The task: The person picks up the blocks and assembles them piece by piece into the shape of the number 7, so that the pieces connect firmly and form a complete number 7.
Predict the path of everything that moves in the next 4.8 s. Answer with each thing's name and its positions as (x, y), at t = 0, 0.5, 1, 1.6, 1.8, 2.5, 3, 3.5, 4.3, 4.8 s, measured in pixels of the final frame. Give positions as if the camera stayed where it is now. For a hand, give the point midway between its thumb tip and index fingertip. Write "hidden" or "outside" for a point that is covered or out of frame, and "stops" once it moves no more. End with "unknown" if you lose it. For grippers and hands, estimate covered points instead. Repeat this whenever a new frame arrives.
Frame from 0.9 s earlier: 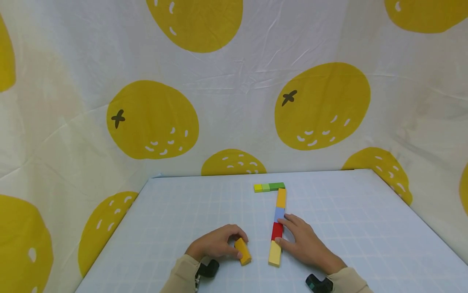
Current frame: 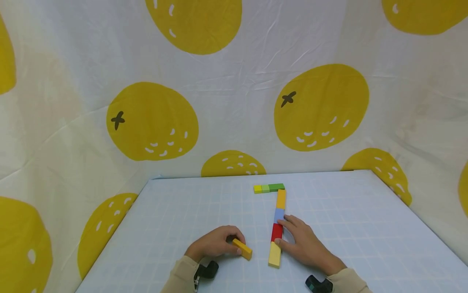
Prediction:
orange rectangular block: (243, 248) (242, 248) (242, 241) (240, 234) (239, 233) (238, 228) (237, 226) (236, 225) (238, 219) (239, 208)
left hand: (242, 251) (242, 250) (242, 243) (243, 234) (243, 232) (240, 227) (239, 225) (240, 228) (242, 220) (244, 210)

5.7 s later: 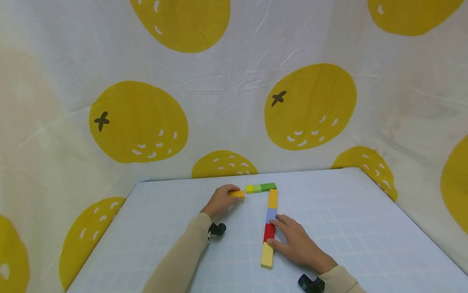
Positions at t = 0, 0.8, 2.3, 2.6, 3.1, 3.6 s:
left hand: (240, 196) (238, 192) (237, 193) (238, 193) (233, 189) (232, 200)

